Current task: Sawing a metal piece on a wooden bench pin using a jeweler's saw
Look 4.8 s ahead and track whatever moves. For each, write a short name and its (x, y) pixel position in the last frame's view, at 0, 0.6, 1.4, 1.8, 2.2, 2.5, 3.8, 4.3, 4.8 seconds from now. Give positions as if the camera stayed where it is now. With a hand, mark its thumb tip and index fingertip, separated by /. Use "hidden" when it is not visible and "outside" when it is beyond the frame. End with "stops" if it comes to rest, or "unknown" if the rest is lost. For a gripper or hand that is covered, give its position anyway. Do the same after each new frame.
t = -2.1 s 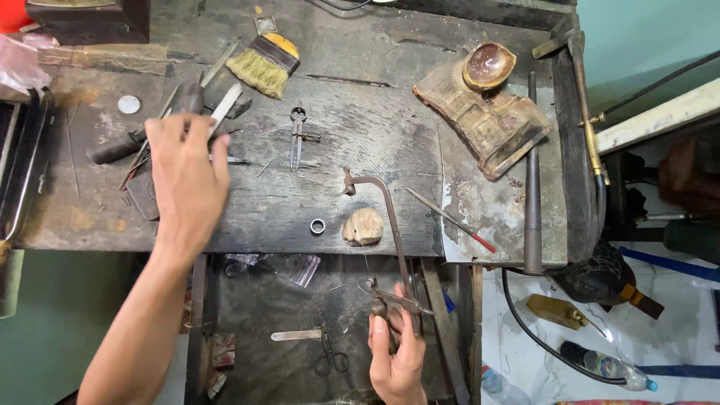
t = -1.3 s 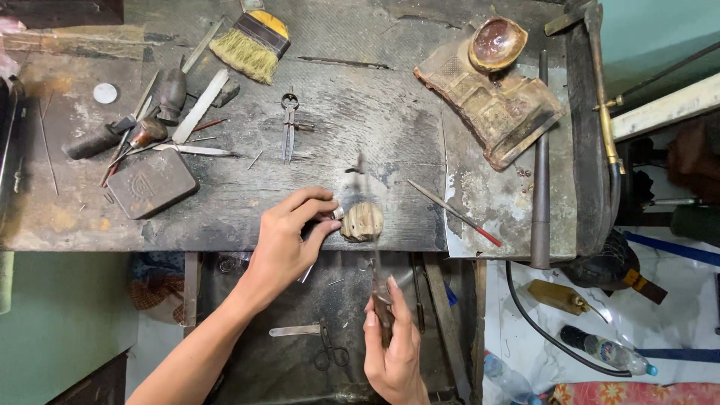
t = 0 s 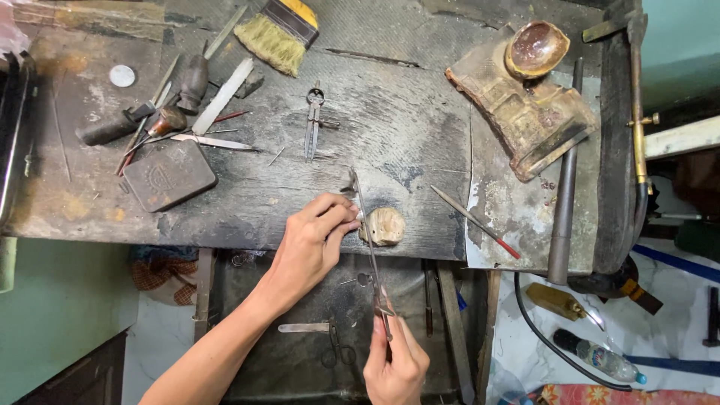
jeweler's saw: (370, 250) (363, 231) (372, 256) (369, 243) (364, 225) (367, 233) (373, 257) (364, 221) (369, 246)
right hand: (377, 322)/(384, 308) (371, 302)/(375, 277) (386, 330)/(389, 305) (377, 315)/(382, 290) (372, 296)/(375, 270) (373, 304)/(378, 279) (381, 328)/(386, 304) (370, 289)/(375, 261) (375, 315)/(378, 285)

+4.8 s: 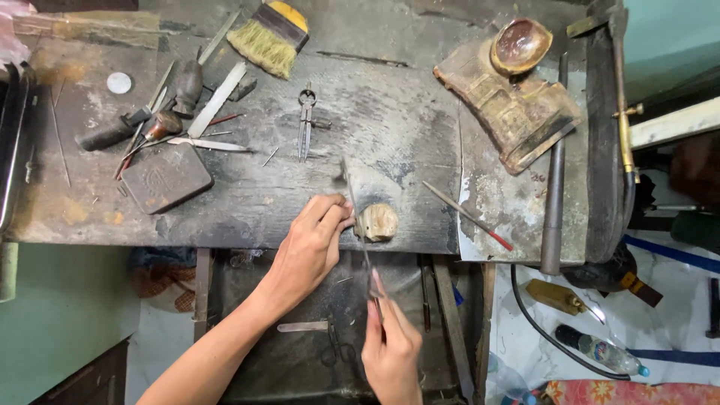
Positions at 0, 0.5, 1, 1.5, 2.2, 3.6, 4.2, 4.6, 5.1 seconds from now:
right hand: (370, 307)/(373, 278) (374, 303)/(376, 277) (375, 308)/(376, 281) (372, 295)/(374, 272) (380, 318)/(377, 306) (375, 303)/(376, 283) (374, 306)/(377, 275) (377, 313)/(380, 287) (372, 304)/(372, 284)

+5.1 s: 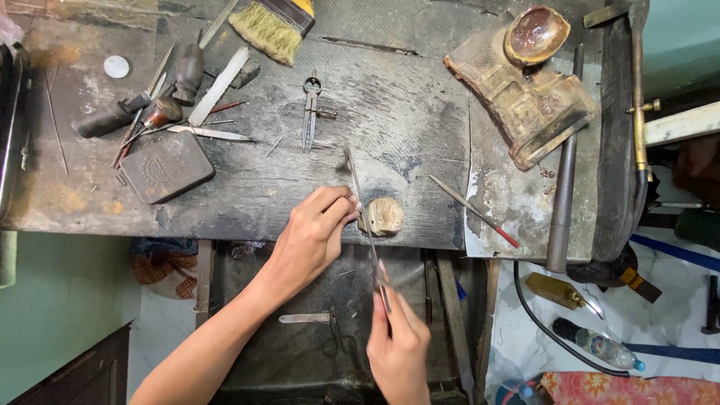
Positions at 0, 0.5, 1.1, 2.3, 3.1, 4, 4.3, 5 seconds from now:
right hand: (376, 301)/(377, 280) (374, 296)/(375, 275) (378, 312)/(378, 289) (372, 291)/(375, 265) (379, 313)/(379, 290) (377, 295)/(380, 266) (380, 308)/(382, 288) (380, 314)/(381, 291)

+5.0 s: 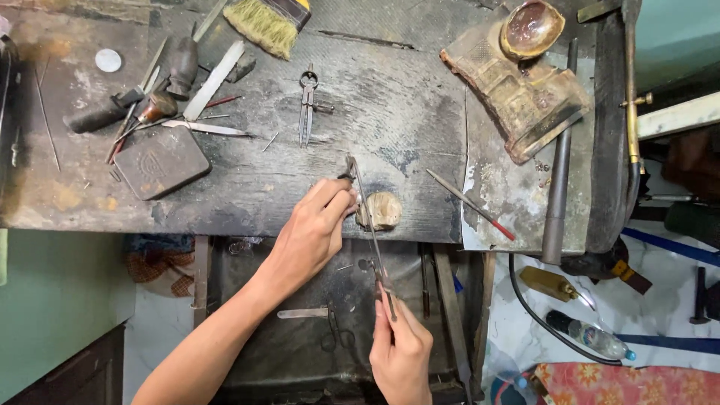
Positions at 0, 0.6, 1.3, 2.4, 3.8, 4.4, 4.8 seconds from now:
jeweler's saw: (374, 236) (370, 231) (361, 200) (366, 226) (411, 233) (410, 229) (419, 228)
silver metal ring: (357, 201) (358, 200) (358, 201) (358, 202) (353, 201) (328, 208) (328, 208)
left hand: (346, 203)/(349, 207) (352, 203)/(351, 203) (341, 204)/(353, 206) (352, 204)/(352, 209) (351, 210)/(349, 186) (324, 229)/(289, 252) (257, 177)/(249, 156)
right hand: (379, 309)/(380, 286) (378, 303)/(375, 288) (369, 271)/(370, 247) (372, 292)/(379, 263) (403, 299)/(407, 275) stops

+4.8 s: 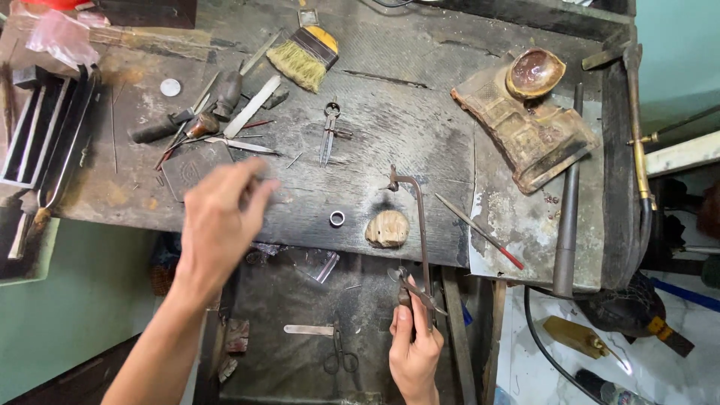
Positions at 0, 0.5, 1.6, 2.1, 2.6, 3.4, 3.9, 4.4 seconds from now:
jeweler's saw: (424, 247) (433, 247) (388, 257) (435, 251) (443, 248) (396, 241) (386, 233) (381, 234)
silver metal ring: (336, 218) (336, 218) (336, 218) (336, 218) (336, 218) (367, 215) stops
white wax stick: (252, 107) (256, 101) (334, 266) (255, 113) (240, 104) stops
left hand: (276, 186)/(271, 167) (254, 108)/(255, 91) (332, 258)/(351, 246) (256, 121)/(253, 105) (312, 172)/(311, 149) (367, 223)/(368, 213) stops
right hand: (404, 312)/(411, 288) (407, 313)/(426, 278) (378, 329)/(394, 301) (405, 318)/(426, 287) (409, 317)/(431, 286) (392, 321)/(407, 289) (385, 299)/(389, 281) (385, 298)/(384, 282)

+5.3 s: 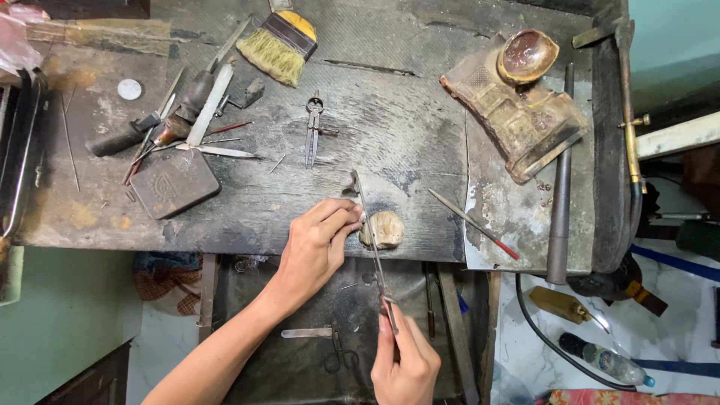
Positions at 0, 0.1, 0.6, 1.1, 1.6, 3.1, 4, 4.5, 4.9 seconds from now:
jeweler's saw: (375, 250) (369, 225) (377, 244) (378, 229) (378, 235) (380, 222) (389, 233) (381, 226) (376, 228)
right hand: (385, 322)/(385, 302) (374, 292)/(377, 269) (381, 315)/(382, 291) (377, 300)/(377, 274) (377, 307)/(378, 283) (376, 292)/(381, 269) (386, 306)/(388, 283) (378, 299)/(380, 276) (376, 301)/(377, 277)

